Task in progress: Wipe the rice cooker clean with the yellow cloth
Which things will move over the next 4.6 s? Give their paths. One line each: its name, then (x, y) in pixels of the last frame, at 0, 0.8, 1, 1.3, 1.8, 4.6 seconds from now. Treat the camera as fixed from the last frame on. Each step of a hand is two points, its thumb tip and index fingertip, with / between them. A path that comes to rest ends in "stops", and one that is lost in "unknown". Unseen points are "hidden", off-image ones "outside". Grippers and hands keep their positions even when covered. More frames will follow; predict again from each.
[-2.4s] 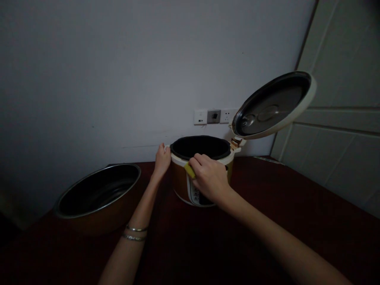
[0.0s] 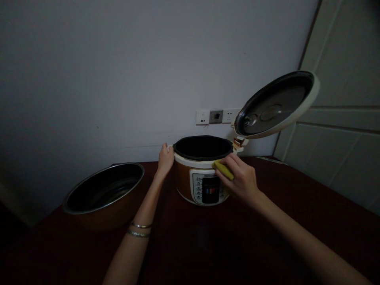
yellow cloth: (223, 169) (246, 167) (245, 169) (245, 168) (243, 168) (215, 167)
right hand: (219, 169)/(221, 167) (241, 155)/(240, 154) (240, 158)/(240, 157) (241, 154)/(240, 156) (241, 155)/(240, 156) (213, 166)/(209, 164)

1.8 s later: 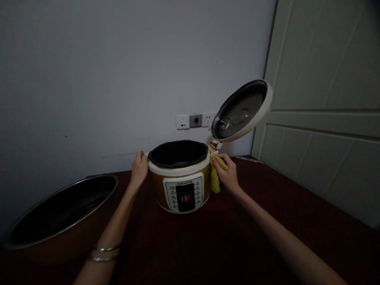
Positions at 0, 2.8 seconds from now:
yellow cloth: (216, 173) (186, 175)
right hand: (213, 160)/(213, 161) (183, 174)/(180, 173)

